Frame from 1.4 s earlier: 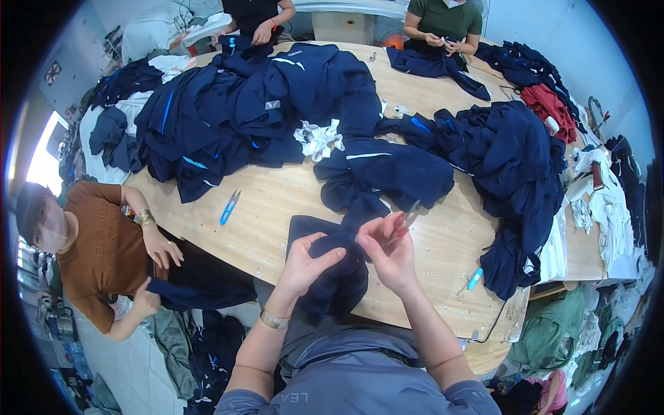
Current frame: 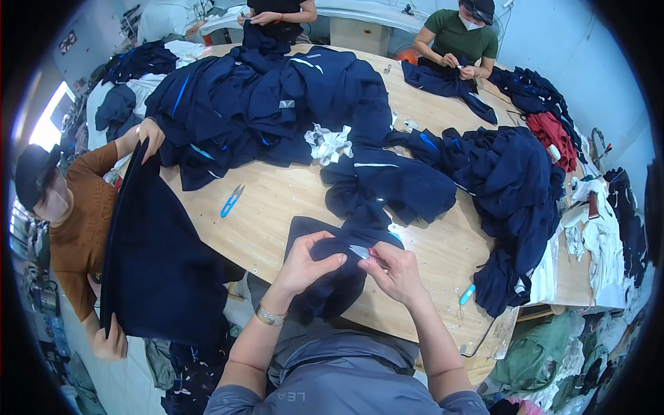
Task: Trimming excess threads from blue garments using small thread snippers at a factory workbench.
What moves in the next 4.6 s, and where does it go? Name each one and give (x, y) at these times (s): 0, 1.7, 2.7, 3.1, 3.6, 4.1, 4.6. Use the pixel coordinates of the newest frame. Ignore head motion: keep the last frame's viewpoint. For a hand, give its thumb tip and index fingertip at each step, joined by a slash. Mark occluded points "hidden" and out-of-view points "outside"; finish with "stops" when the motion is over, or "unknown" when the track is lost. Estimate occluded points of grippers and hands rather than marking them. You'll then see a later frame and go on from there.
red thread snippers: (368, 256) (366, 256) (374, 257) (364, 259) (364, 259) (383, 243) (405, 235)
right hand: (358, 263)/(376, 263) (356, 267)/(378, 261) (364, 274)/(372, 272) (353, 269)/(378, 265) (353, 269)/(377, 265) (363, 254)/(374, 251) (383, 239)/(382, 239)

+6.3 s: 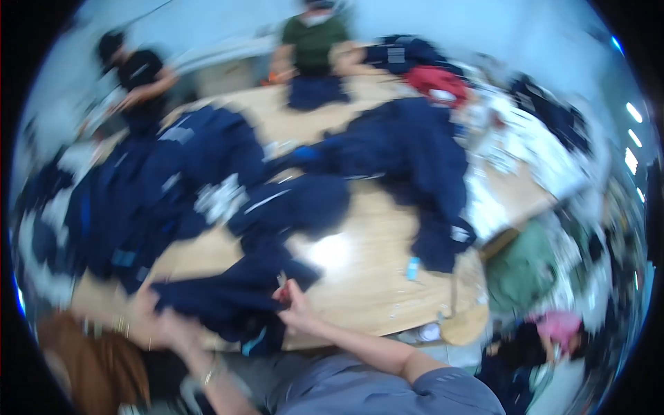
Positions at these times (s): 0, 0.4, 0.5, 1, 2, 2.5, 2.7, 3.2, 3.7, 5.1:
red thread snippers: (283, 290) (307, 179) (287, 228) (267, 288) (344, 240) (283, 277) (310, 279) (322, 256) (316, 259) (333, 276)
navy shorts with light blue stripes: (237, 297) (320, 252) (323, 243) (317, 267) (314, 275) (316, 285) (289, 298) (285, 304) (286, 304) (282, 297)
left hand: (155, 303)/(142, 285) (181, 292)/(183, 286) (213, 297)/(205, 285) (210, 297)/(200, 280) unknown
right hand: (270, 306)/(278, 291) (307, 208)/(320, 189) (287, 244)/(299, 229) (268, 318)/(267, 289) (332, 267)/(343, 248) (304, 301)/(302, 277) (308, 307)/(306, 281) (317, 271)/(317, 266) (304, 269)/(310, 269) (313, 295)/(325, 289)

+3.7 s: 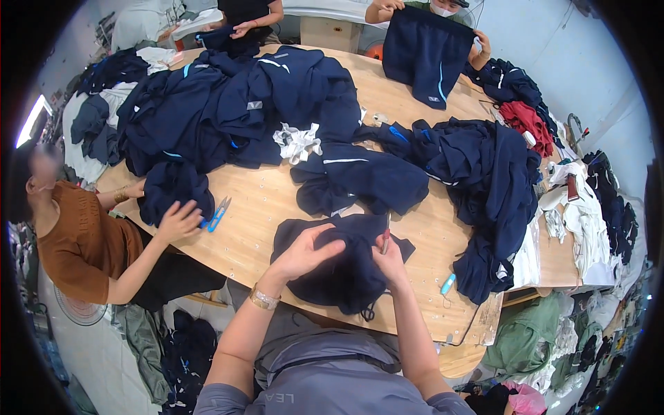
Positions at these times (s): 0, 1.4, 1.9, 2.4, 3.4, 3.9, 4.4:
red thread snippers: (386, 236) (389, 258) (350, 247) (364, 234) (404, 239) (362, 243) (384, 234)
navy shorts with light blue stripes: (342, 264) (337, 255) (338, 253) (371, 263) (343, 264) stops
left hand: (345, 247)/(347, 240) (309, 261)/(307, 257) (323, 256)/(333, 240) (322, 247)/(326, 237) (326, 262)/(329, 241) (328, 269)/(329, 250) (337, 268)/(328, 247)
right hand: (371, 238)/(376, 241) (364, 267)/(376, 267) (342, 262)/(352, 250) (345, 248)/(356, 233) (378, 236)/(386, 243) (335, 256)/(355, 248) (351, 251)/(369, 248)

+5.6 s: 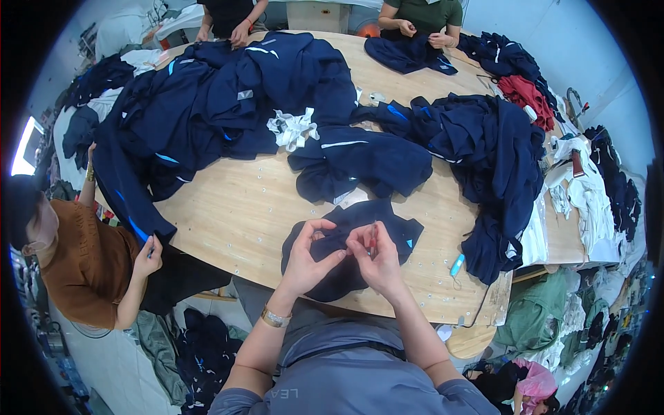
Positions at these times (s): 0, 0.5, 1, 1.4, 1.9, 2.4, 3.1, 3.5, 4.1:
red thread snippers: (373, 241) (375, 232) (387, 249) (391, 217) (399, 226) (370, 231) (393, 215) (390, 217) (378, 252)
left hand: (343, 256)/(333, 228) (347, 254)/(340, 230) (341, 249)/(335, 235) (346, 259)/(339, 234) (348, 255)/(348, 232) (345, 252)/(352, 226) (355, 257)/(355, 234) (352, 243)/(351, 236) (349, 234)/(346, 236)
right hand: (350, 244)/(359, 241) (350, 248)/(368, 244) (359, 284)/(380, 268) (359, 239)/(380, 235) (361, 237)/(382, 237) (348, 248)/(364, 241) (367, 237)/(385, 235) (359, 236)/(380, 233) (369, 259)/(387, 261)

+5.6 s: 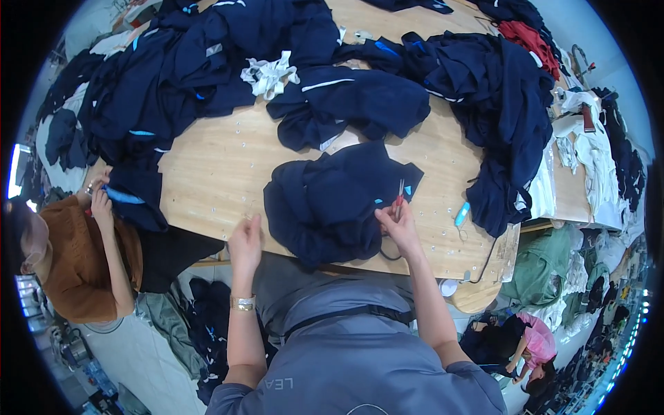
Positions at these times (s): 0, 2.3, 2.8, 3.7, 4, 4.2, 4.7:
red thread snippers: (399, 201) (440, 140) (562, 142) (453, 214) (473, 218) (460, 195) (320, 166)
navy shorts with light blue stripes: (334, 205) (377, 188) (398, 101) (330, 173) (322, 171) (315, 175) (311, 211)
left hand: (259, 216)/(260, 233) (239, 163)/(239, 141) (116, 205)/(90, 184) (275, 140)/(262, 138) (297, 147)/(295, 148) (328, 257)/(326, 255) (298, 217)/(285, 210)
right hand: (375, 211)/(388, 208) (424, 160)/(436, 148) (505, 124)/(544, 95) (437, 227)/(443, 214) (454, 219)/(465, 219) (444, 191)/(453, 193) (313, 187)/(327, 171)

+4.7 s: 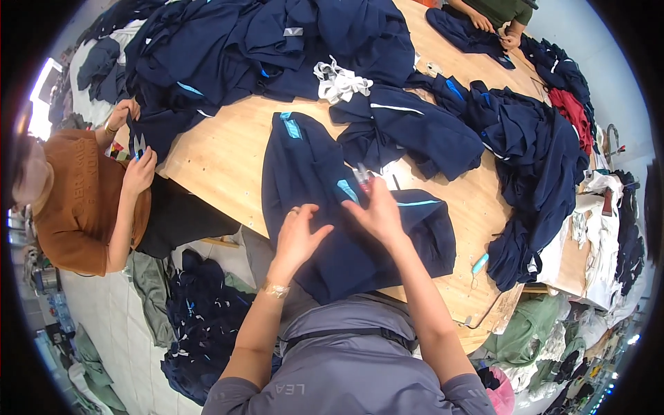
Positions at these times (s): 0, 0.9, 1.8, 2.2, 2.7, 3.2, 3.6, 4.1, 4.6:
red thread snippers: (364, 182) (375, 220) (402, 272) (452, 238) (447, 226) (500, 242) (463, 226) (380, 234) (413, 228)
navy shorts with light blue stripes: (342, 223) (346, 221) (353, 217) (357, 216) (353, 224) (353, 216) (354, 228) (350, 235) (352, 237)
left hand: (326, 225)/(315, 215) (358, 256)/(364, 260) (340, 221)/(354, 216) (330, 204)/(367, 217) (322, 178)/(347, 211) (335, 158)/(325, 150) (373, 282)/(376, 265) (299, 255)/(291, 263) (287, 260)/(277, 256)
right hand: (351, 200)/(370, 188) (364, 237)/(380, 225) (391, 269)/(405, 267) (417, 245)/(436, 247) (421, 229)/(433, 233) (480, 235)/(487, 245) (440, 221)/(447, 231) (365, 245)/(385, 242) (391, 234)/(402, 238)

